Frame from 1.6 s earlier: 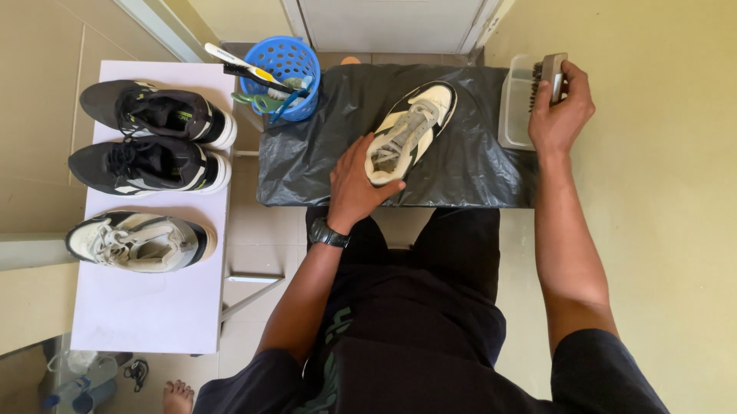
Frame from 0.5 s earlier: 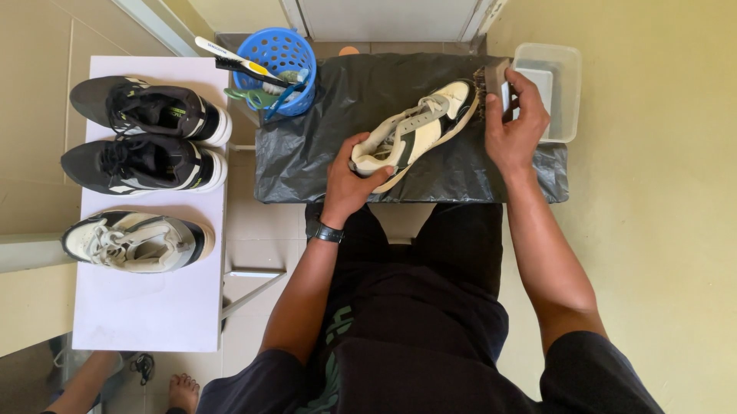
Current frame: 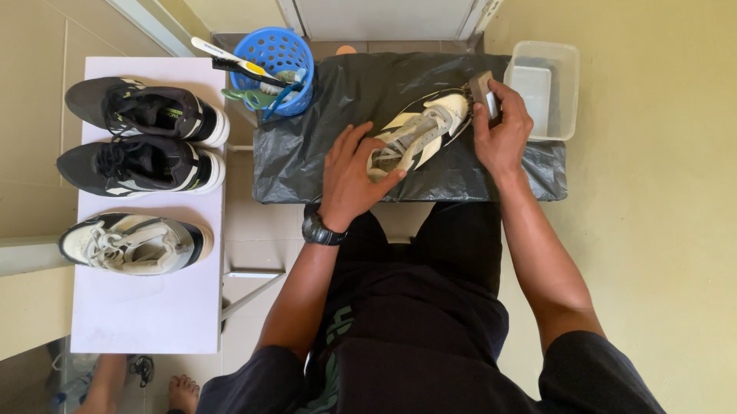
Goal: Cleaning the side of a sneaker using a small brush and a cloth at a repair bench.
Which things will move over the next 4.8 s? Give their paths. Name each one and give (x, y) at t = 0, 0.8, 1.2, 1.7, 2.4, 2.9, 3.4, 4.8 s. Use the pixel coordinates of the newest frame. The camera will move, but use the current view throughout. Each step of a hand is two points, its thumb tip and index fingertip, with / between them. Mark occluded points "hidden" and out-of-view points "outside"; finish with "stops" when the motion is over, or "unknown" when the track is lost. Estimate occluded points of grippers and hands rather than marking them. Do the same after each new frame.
wooden scrub brush: (483, 97) (458, 94) (453, 99) (450, 143) (459, 127) (449, 119) (433, 144) (415, 168)
left hand: (403, 170)/(384, 147) (419, 143)/(405, 150) (415, 145)/(403, 153) (412, 136)/(406, 145) (410, 138)/(405, 147) (401, 133)/(399, 142) stops
right hand: (481, 104)/(491, 83) (460, 104)/(457, 83) (458, 108)/(451, 87) (444, 151)/(457, 132) (458, 133)/(466, 116) (444, 129)/(453, 110) (432, 153)/(439, 134) (411, 175)/(423, 158)

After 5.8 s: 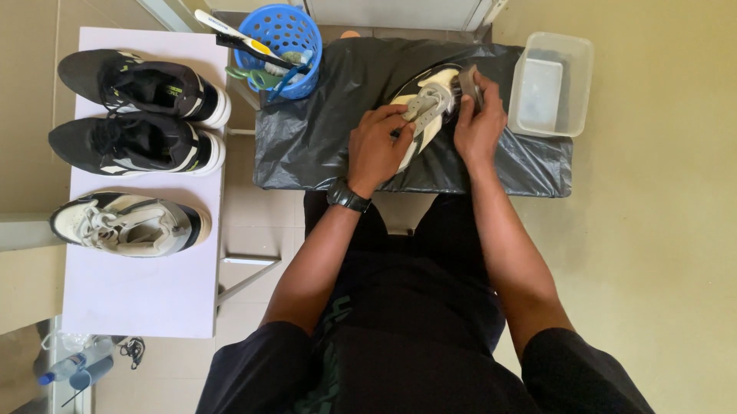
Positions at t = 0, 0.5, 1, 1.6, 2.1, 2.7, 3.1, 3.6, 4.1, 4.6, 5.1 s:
wooden scrub brush: (470, 87) (474, 73) (434, 145) (451, 125) (470, 63) (434, 138) (430, 151) (467, 76) (457, 107) (423, 158) (465, 88)
right hand: (471, 94)/(477, 76) (479, 90)/(484, 59) (429, 160)/(442, 136) (448, 141)/(457, 118) (479, 81)/(479, 49) (431, 155)/(439, 131) (429, 164)/(439, 143) (474, 95)/(478, 64) (454, 124)/(462, 96) (420, 176)/(431, 152) (468, 106)/(473, 76)

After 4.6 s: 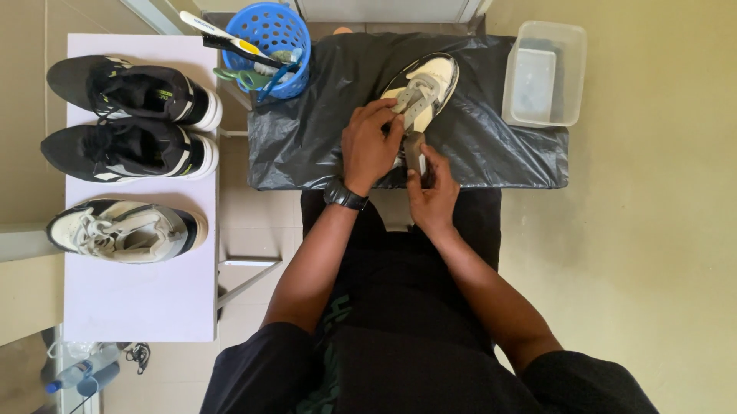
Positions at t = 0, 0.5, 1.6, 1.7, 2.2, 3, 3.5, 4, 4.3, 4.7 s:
wooden scrub brush: (416, 154) (456, 82) (416, 148) (416, 149) (451, 80) (434, 115) (430, 129) (459, 58) (458, 57) (429, 122)
right hand: (414, 171)/(424, 147) (460, 100)/(464, 69) (417, 165)/(423, 141) (417, 163)/(424, 140) (456, 98)/(458, 68) (433, 132)/(441, 103) (430, 146)/(441, 119) (466, 80)/(466, 44) (464, 76)/(463, 45) (429, 139)/(436, 114)

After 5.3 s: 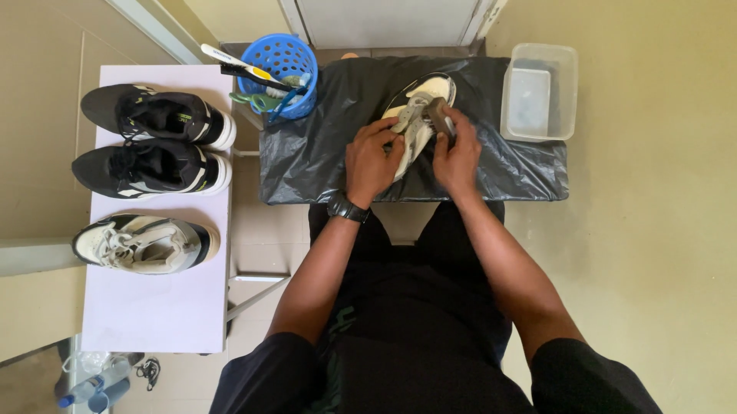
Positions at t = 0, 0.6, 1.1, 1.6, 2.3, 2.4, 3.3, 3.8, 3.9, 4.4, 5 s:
wooden scrub brush: (441, 120) (455, 73) (425, 142) (440, 122) (455, 80) (457, 89) (441, 122) (455, 72) (454, 75) (423, 145) (441, 111)
right hand: (442, 135)/(444, 108) (466, 94)/(458, 60) (426, 157)/(430, 130) (442, 136)/(446, 109) (464, 99)/(461, 68) (460, 107)/(461, 78) (442, 137)/(447, 111) (464, 90)/(459, 59) (463, 95)/(457, 66) (421, 159)/(426, 134) (444, 127)/(446, 100)

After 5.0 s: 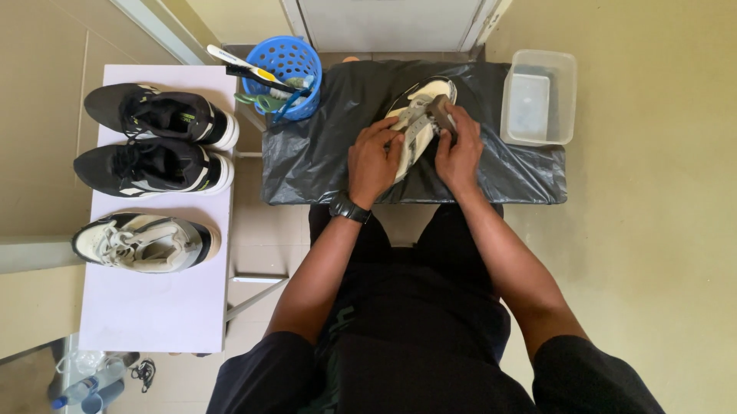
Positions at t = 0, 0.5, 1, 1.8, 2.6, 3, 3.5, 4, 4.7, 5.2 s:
wooden scrub brush: (442, 115) (454, 86) (425, 139) (456, 98) (435, 133) (423, 148) (459, 91) (454, 102) (429, 143) (461, 85)
right hand: (445, 131)/(447, 104) (460, 105)/(460, 75) (426, 154)/(427, 128) (459, 115)/(459, 88) (431, 148)/(437, 122) (424, 162)/(430, 139) (463, 104)/(463, 78) (454, 116)/(458, 91) (430, 153)/(433, 129) (470, 104)/(466, 78)

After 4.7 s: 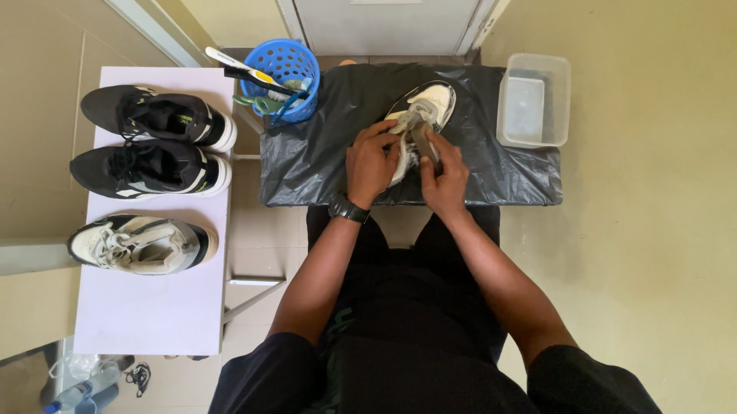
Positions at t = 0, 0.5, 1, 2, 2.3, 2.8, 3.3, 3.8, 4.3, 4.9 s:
wooden scrub brush: (425, 145) (456, 88) (434, 130) (449, 102) (453, 81) (421, 143) (435, 134) (454, 83) (448, 117) (426, 150)
right hand: (426, 155)/(429, 131) (465, 107)/(461, 81) (434, 144)/(437, 120) (453, 116)/(455, 90) (463, 99)/(461, 70) (422, 157)/(423, 134) (434, 150)/(438, 125) (466, 103)/(457, 76) (445, 132)/(450, 109) (426, 163)/(431, 141)

